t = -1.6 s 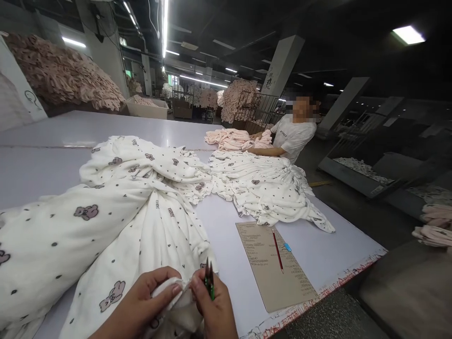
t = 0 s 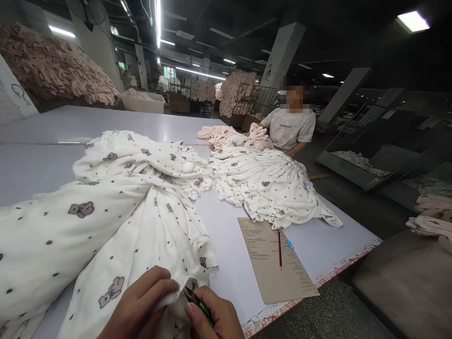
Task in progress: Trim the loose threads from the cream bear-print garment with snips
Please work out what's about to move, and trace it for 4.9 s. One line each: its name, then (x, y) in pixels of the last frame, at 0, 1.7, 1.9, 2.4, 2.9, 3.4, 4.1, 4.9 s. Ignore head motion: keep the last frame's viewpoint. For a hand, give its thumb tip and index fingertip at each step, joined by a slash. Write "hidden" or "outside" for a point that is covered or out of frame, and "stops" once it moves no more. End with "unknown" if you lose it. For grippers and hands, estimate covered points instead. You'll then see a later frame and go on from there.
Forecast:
green-handled thread snips: (198, 303) (234, 275) (231, 278) (187, 286) (207, 286) (215, 277) (206, 295) (201, 310)
right hand: (186, 302)/(187, 320) (225, 269)/(221, 277) (221, 270)/(218, 280) (172, 295)/(176, 274) (198, 283)/(198, 292) (204, 268)/(203, 273) (190, 295)/(192, 294) (189, 304)/(185, 318)

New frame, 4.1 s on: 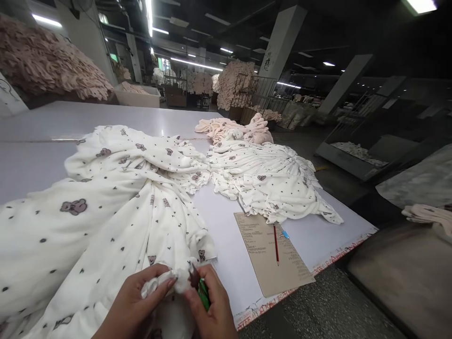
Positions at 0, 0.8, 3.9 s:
cream bear-print garment: (106, 250) (105, 253) (87, 245)
green-handled thread snips: (201, 287) (196, 301) (203, 246)
left hand: (177, 275)/(174, 286) (171, 292)/(180, 290) (153, 261)/(148, 268)
right hand: (185, 287)/(188, 287) (184, 296)/(181, 309) (194, 236)/(183, 241)

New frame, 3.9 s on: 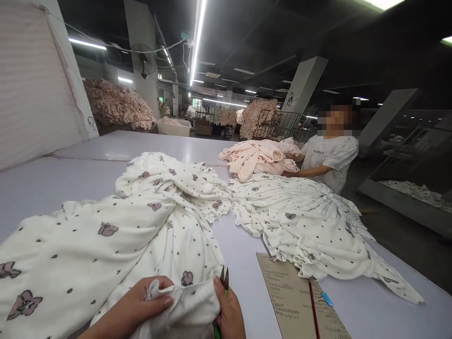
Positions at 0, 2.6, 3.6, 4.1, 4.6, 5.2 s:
cream bear-print garment: (124, 262) (134, 262) (138, 258) hidden hidden (132, 266)
green-handled thread snips: (223, 290) (247, 315) (199, 326) (226, 315) (257, 302) (216, 306)
left hand: (176, 296)/(168, 303) (200, 316)/(206, 287) (145, 300)/(143, 308) unknown
right hand: (215, 275)/(202, 278) (240, 308)/(236, 330) (189, 327)/(179, 321) unknown

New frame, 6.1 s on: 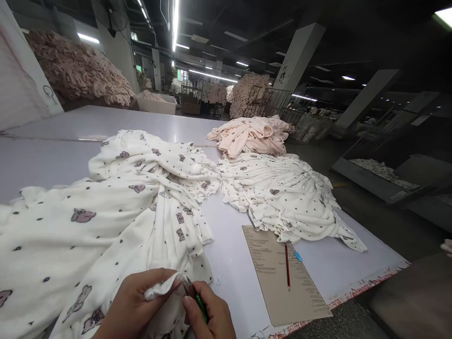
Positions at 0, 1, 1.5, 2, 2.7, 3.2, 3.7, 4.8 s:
cream bear-print garment: (113, 252) (111, 253) (112, 253) (112, 254) (112, 255) (108, 253) (106, 252) (100, 254)
green-handled thread snips: (197, 299) (193, 295) (188, 303) (186, 309) (189, 310) (202, 288) hidden (190, 285)
left hand: (180, 284)/(182, 292) (172, 297)/(179, 293) (172, 302)/(173, 306) (171, 302)/(169, 309) (166, 306)/(162, 311) unknown
right hand: (187, 295)/(185, 304) (191, 294)/(188, 320) (186, 304)/(184, 328) (183, 311)/(178, 332) (184, 310)/(183, 335) (200, 291)/(201, 311) unknown

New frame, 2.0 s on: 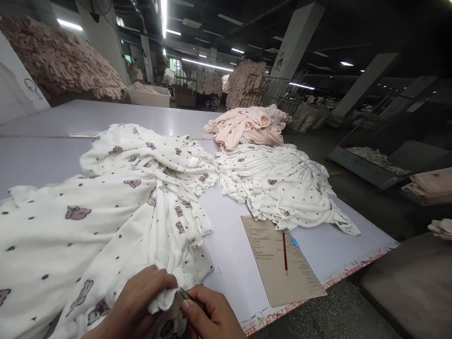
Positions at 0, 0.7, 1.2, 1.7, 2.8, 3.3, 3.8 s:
cream bear-print garment: (109, 250) (109, 250) (106, 249) (104, 248) (96, 250) stops
green-handled thread snips: (188, 298) (190, 299) (202, 277) hidden (190, 275) (196, 272) (206, 265)
right hand: (184, 300)/(180, 319) (186, 298)/(186, 321) (200, 280)/(203, 299) unknown

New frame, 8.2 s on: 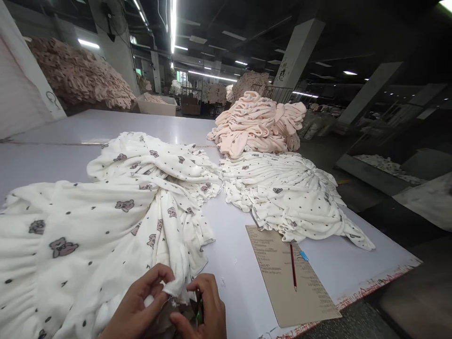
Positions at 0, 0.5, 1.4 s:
green-handled thread snips: (199, 307) (205, 294) (196, 304)
left hand: (170, 285)/(172, 278) (177, 274)/(172, 293) (182, 282)/(180, 297)
right hand: (177, 306)/(184, 296) (189, 284)/(191, 276) (186, 298)/(184, 302)

